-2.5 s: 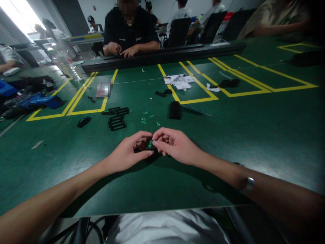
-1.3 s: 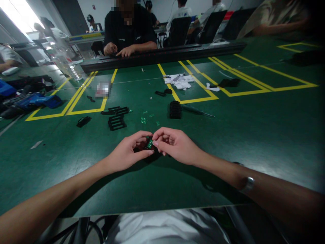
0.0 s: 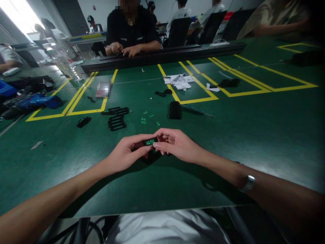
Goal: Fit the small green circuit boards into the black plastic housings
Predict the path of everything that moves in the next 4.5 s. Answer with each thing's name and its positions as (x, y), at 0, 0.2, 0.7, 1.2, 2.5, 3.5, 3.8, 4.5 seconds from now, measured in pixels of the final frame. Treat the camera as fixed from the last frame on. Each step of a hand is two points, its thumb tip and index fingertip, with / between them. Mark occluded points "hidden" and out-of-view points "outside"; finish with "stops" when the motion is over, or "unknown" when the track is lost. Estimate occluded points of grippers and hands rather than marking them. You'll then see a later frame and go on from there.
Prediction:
right hand: (153, 146)/(153, 143) (152, 148)/(154, 146) (150, 150)/(154, 151) (152, 153)/(153, 157) (153, 152)/(157, 160) stops

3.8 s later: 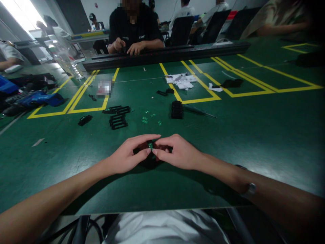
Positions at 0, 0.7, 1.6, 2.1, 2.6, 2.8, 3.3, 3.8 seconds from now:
left hand: (150, 151)/(159, 137) (150, 148)/(153, 133) (151, 149)/(148, 142) (152, 149)/(148, 138) (153, 151)/(148, 142) (153, 151)/(149, 143) (153, 151)/(148, 146) (151, 149)/(150, 143)
right hand: (155, 151)/(159, 159) (153, 149)/(158, 158) (153, 149)/(155, 154) (152, 145)/(154, 150) (152, 146)/(153, 150) stops

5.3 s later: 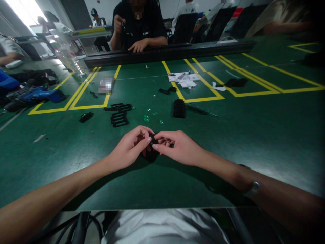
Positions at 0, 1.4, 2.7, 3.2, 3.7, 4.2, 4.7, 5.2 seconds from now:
left hand: (151, 140)/(149, 142) (151, 139)/(149, 141) (149, 137)/(149, 137) (152, 146)/(151, 138) (154, 150)/(151, 138) (154, 150)/(152, 138) (154, 153)/(153, 141) (155, 153)/(154, 142)
right hand: (154, 147)/(151, 145) (154, 147)/(151, 146) (154, 146)/(152, 145) (155, 146)/(153, 146) (155, 146)/(155, 147) (156, 142)/(156, 148) (155, 141)/(158, 152) (154, 140)/(158, 151)

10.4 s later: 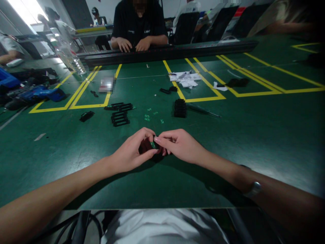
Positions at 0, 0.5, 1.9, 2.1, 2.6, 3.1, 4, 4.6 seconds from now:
left hand: (157, 152)/(153, 144) (157, 151)/(153, 145) (156, 153)/(153, 141) (156, 153)/(152, 140) (154, 147)/(151, 137) (153, 146)/(153, 136) (153, 143)/(153, 142) (154, 142)/(151, 143)
right hand: (155, 139)/(159, 150) (155, 139)/(159, 150) (156, 137)/(159, 148) (156, 140)/(156, 147) (156, 150)/(152, 141) (156, 151)/(150, 133) (154, 157)/(151, 142) (154, 157)/(152, 146)

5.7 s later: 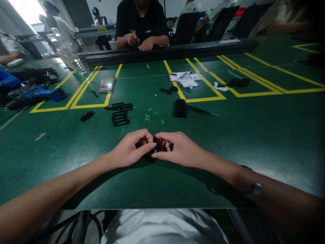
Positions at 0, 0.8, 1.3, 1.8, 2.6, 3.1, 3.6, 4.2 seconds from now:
left hand: (156, 145)/(151, 146) (155, 147)/(150, 148) (155, 145)/(151, 145) (149, 136)/(148, 142) (151, 139)/(148, 143) stops

